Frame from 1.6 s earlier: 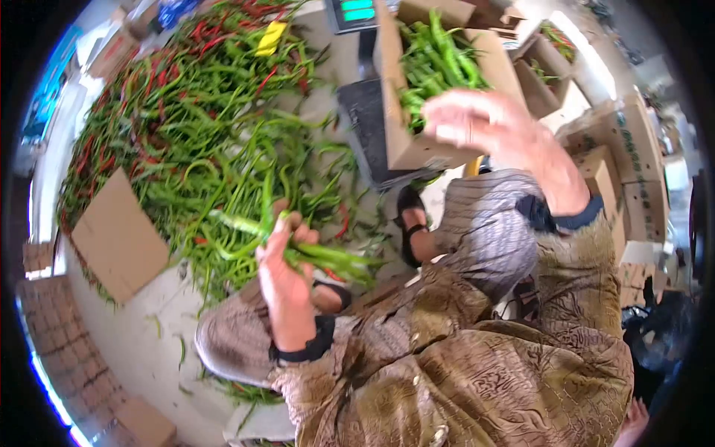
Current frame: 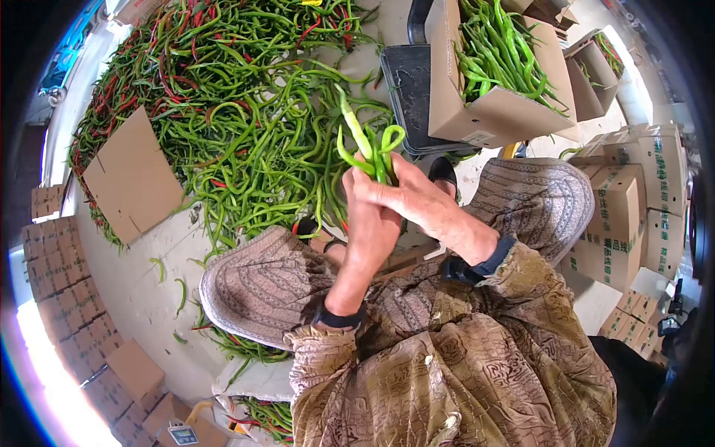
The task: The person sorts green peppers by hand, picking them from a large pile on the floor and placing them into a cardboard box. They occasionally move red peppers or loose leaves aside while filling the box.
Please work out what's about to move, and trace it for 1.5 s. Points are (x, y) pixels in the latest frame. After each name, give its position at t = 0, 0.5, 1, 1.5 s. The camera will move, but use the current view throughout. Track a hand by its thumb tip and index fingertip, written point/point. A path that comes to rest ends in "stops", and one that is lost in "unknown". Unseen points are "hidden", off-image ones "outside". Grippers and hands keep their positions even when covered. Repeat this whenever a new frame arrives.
bunch of long green peppers: (375, 165) (412, 151) (563, 55) (524, 68)
left hand: (392, 196)/(368, 154) (335, 194)/(332, 166) (263, 257)/(258, 218) (225, 246)/(219, 233)
right hand: (365, 180)/(361, 165) (413, 141)/(386, 121) (550, 26)/(532, 7) (521, 51)/(518, 27)

